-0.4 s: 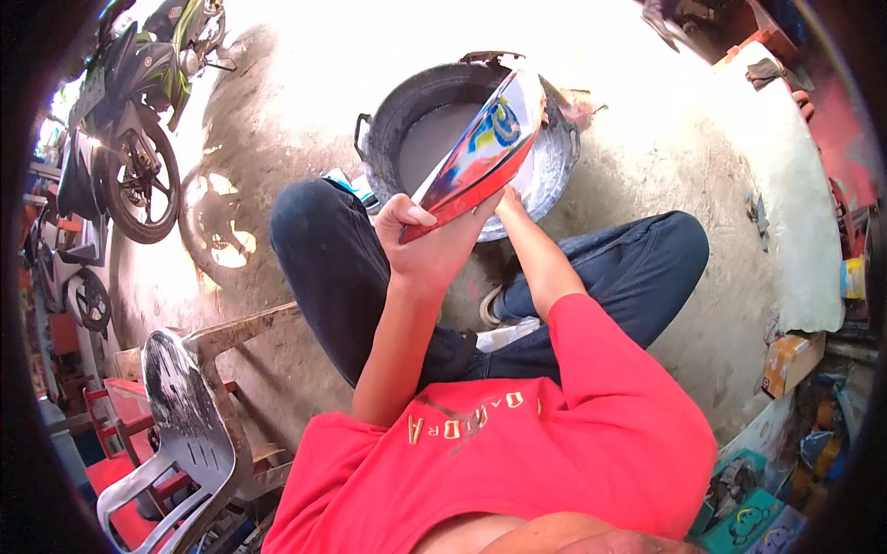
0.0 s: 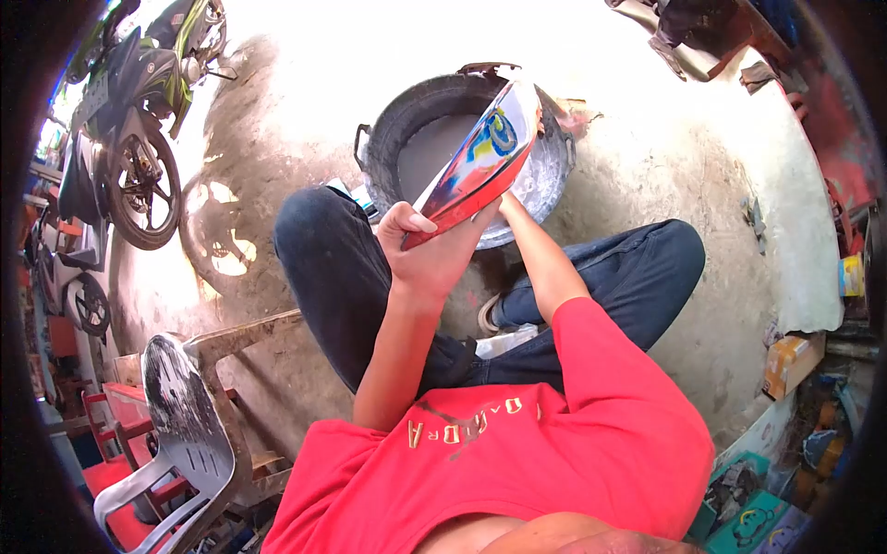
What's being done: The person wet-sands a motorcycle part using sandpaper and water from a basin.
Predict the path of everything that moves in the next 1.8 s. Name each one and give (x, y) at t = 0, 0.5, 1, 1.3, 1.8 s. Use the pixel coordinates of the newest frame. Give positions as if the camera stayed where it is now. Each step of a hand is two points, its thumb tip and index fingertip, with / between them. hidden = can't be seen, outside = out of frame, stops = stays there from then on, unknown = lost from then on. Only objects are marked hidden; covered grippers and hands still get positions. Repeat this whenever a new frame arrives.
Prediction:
red and white motorcycle fairing panel: (480, 159) (475, 154) (429, 109) (421, 102) (415, 114)
dark piece of sandpaper: hidden (550, 118) (434, 91) (405, 95) (438, 68)
left hand: (413, 224)/(473, 165) (402, 213)/(468, 151) (363, 148)/(426, 81) (352, 144)/(419, 75) (364, 152)/(426, 85)
right hand: (473, 206)/(477, 198) (548, 133)/(556, 130) (471, 103)/(447, 81) (445, 103)/(417, 86) (455, 92)/(431, 76)

